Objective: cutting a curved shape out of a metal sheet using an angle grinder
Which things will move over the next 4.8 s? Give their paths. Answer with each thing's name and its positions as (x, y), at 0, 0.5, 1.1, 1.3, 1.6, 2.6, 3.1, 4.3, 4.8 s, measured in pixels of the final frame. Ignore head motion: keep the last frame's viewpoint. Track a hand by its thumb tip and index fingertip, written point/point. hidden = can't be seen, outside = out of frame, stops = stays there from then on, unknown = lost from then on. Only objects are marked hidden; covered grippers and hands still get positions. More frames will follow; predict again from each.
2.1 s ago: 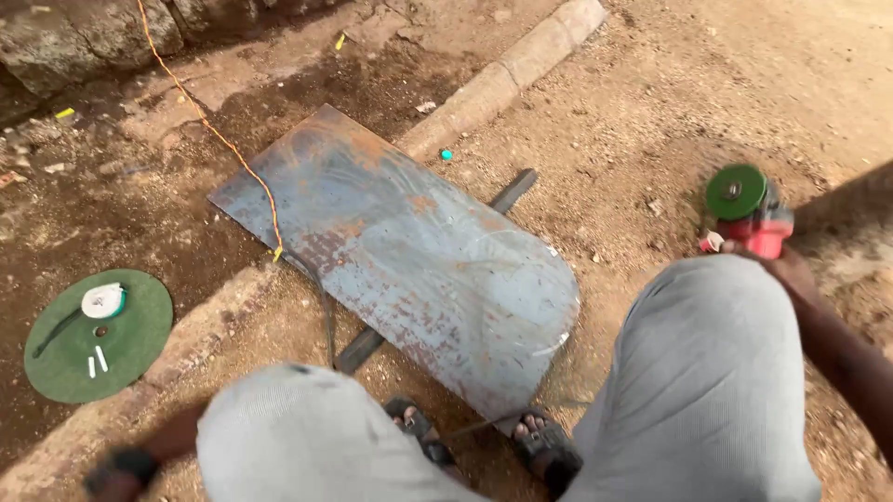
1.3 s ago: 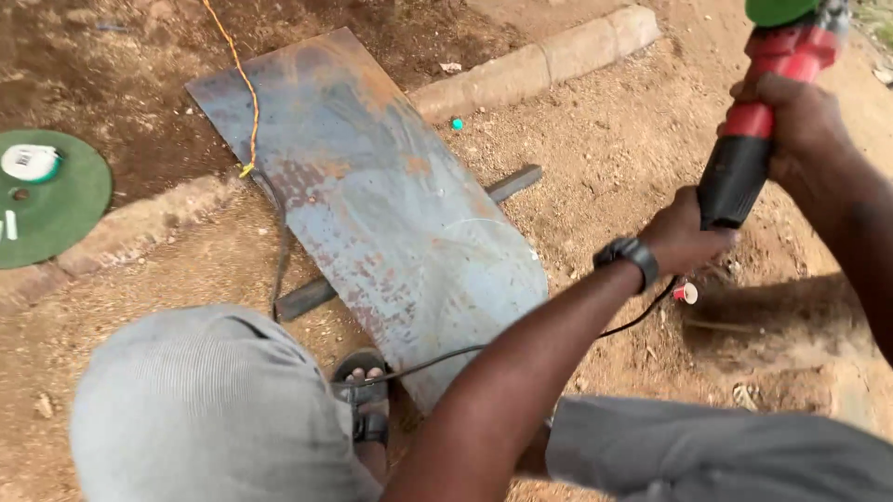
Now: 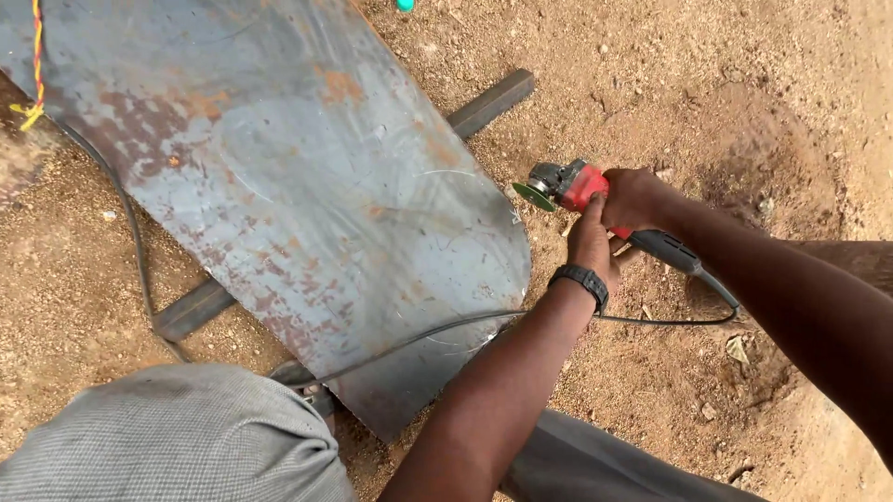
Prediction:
red and black angle grinder: (608, 204) (595, 213) (592, 215) (592, 216) (590, 213) (591, 211) (589, 209) (589, 199) (584, 195)
left hand: (598, 193)/(611, 202) (582, 203)/(595, 215) (578, 206)/(593, 217) (578, 206)/(592, 217) (576, 205)/(592, 217) (577, 203)/(592, 213) (575, 201)/(592, 210) (572, 191)/(590, 202) (568, 188)/(588, 199)
right hand: (600, 217)/(610, 194) (586, 219)/(593, 201) (583, 223)/(591, 204) (582, 223)/(589, 203) (581, 223)/(590, 205) (582, 220)/(591, 200) (578, 217)/(589, 196) (577, 211)/(589, 185) (572, 215)/(587, 186)

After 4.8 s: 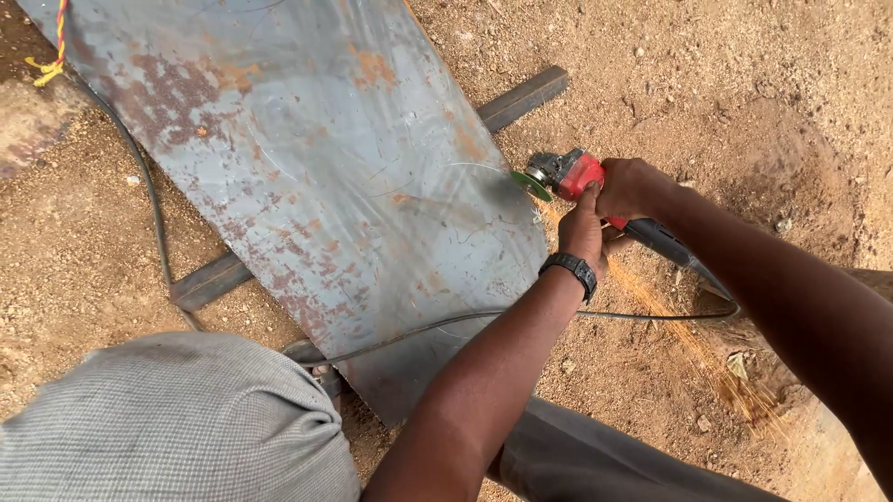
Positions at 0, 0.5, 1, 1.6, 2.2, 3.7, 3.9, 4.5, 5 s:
red and black angle grinder: (607, 192) (603, 187) (598, 180) (593, 179) (589, 173) (574, 161) (570, 158) (562, 148) (555, 143)
left hand: (592, 184)/(610, 197) (587, 179)/(607, 192) (584, 171)/(606, 182) (579, 169)/(600, 183) (572, 166)/(594, 171) (557, 155)/(592, 159) (552, 153)/(589, 158) (542, 146)/(579, 146) (536, 143)/(574, 146)
right hand: (593, 212)/(611, 184) (591, 204)/(605, 175) (590, 201)/(603, 170) (585, 198)/(596, 171) (582, 194)/(593, 169) (568, 181)/(582, 151) (567, 186)/(579, 151) (559, 175)/(570, 143) (556, 176)/(562, 137)

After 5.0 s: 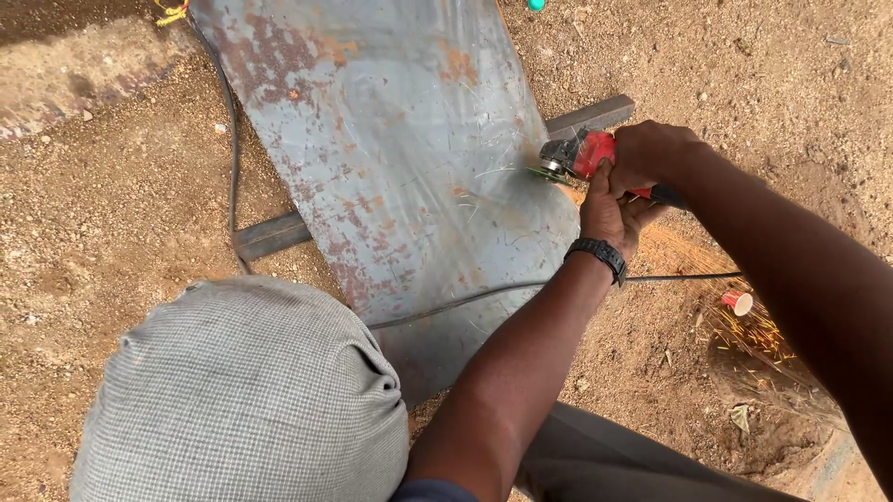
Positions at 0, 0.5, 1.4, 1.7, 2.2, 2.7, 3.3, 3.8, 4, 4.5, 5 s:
red and black angle grinder: (622, 165) (618, 159) (608, 151) (603, 147) (600, 142) (591, 137) (582, 131) (578, 130) (577, 130) (569, 127) (561, 128)
left hand: (602, 161)/(639, 171) (594, 158)/(631, 162) (579, 151)/(620, 156) (574, 149)/(614, 154) (566, 147)/(604, 156) (554, 141)/(591, 147) (546, 141)/(582, 137) (535, 140)/(558, 162) (535, 143)/(558, 161) (530, 139)/(560, 138) (531, 138)/(565, 122)
right hand: (619, 197)/(630, 160) (613, 191)/(625, 153) (599, 184)/(614, 152) (596, 183)/(607, 150) (592, 177)/(599, 143) (586, 171)/(591, 139) (579, 165)/(581, 138) (571, 160)/(571, 133) (572, 165)/(565, 136) (562, 160)/(557, 130) (548, 159)/(548, 128)

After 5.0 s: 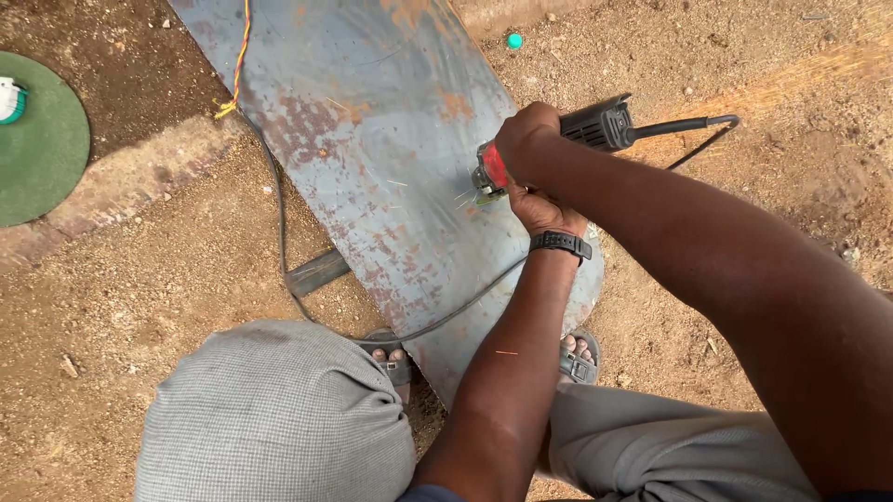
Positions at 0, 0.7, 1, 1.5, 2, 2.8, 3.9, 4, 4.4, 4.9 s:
red and black angle grinder: (536, 149) (623, 153) (739, 230) (699, 321) (695, 307) (681, 291) (671, 283) (672, 281) (668, 270) (656, 257)
left hand: (508, 163)/(538, 143) (589, 165)/(621, 155) (751, 225)/(743, 225) (710, 330)/(704, 334) (712, 280)/(711, 283) (674, 278)/(684, 286) (664, 271)/(676, 281) (664, 270)/(678, 279) (658, 258)/(675, 268) (645, 245)/(665, 255)
right hand: (528, 179)/(526, 151) (603, 184)/(627, 148) (704, 223)/(726, 217) (687, 332)/(688, 324) (757, 339)/(753, 306) (669, 301)/(681, 276) (665, 297)/(672, 267) (664, 295)/(671, 264) (660, 291)/(666, 255) (650, 284)/(657, 247)

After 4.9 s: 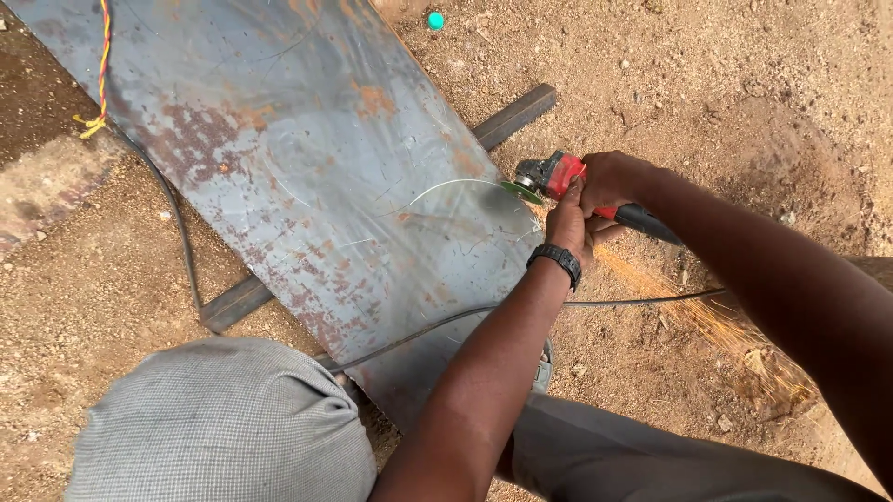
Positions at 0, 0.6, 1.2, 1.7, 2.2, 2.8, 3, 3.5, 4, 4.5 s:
red and black angle grinder: (589, 190) (580, 184) (573, 174) (565, 165) (559, 159) (547, 150) (542, 148) (531, 144) (524, 141) (513, 137)
left hand: (576, 178)/(597, 188) (564, 173)/(589, 178) (559, 165)/(585, 169) (547, 157)/(578, 160) (538, 155)/(567, 153) (520, 150)/(554, 150) (513, 149)/(551, 149) (500, 149)/(538, 141) (494, 149)/(532, 140) (480, 147)/(520, 138)
right hand: (585, 217)/(589, 181) (581, 212)/(582, 175) (578, 204)/(576, 166) (569, 196)/(565, 158) (564, 189)/(563, 151) (548, 180)/(546, 144) (541, 177)/(541, 140) (538, 175)/(533, 148) (529, 171)/(524, 139) (521, 165)/(513, 141)

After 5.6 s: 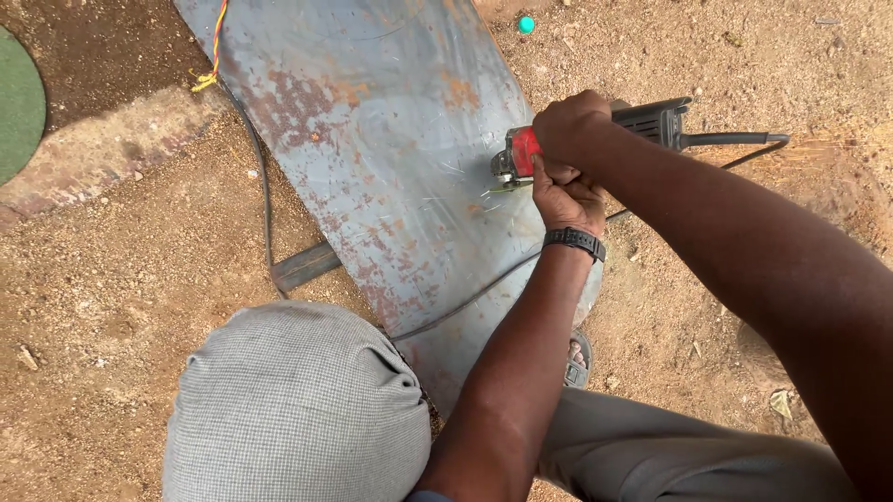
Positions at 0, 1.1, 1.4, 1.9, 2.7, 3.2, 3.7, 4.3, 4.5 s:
red and black angle grinder: (569, 142) (557, 139) (552, 141) (545, 142) (536, 142) (783, 229) (803, 338) (715, 248) (703, 242)
left hand: (530, 159)/(561, 173) (519, 161)/(547, 145) (521, 160)/(547, 136) (523, 161)/(546, 136) (520, 169)/(542, 141) (756, 254)/(760, 247) (775, 429)/(730, 358) (730, 239)/(725, 246) (710, 228)/(715, 238)
right hand: (575, 172)/(567, 151) (549, 175)/(543, 147) (540, 170)/(540, 144) (530, 168)/(528, 144) (526, 176)/(523, 149) (738, 248)/(749, 231) (778, 346)/(783, 326) (697, 260)/(707, 232) (693, 258)/(700, 228)

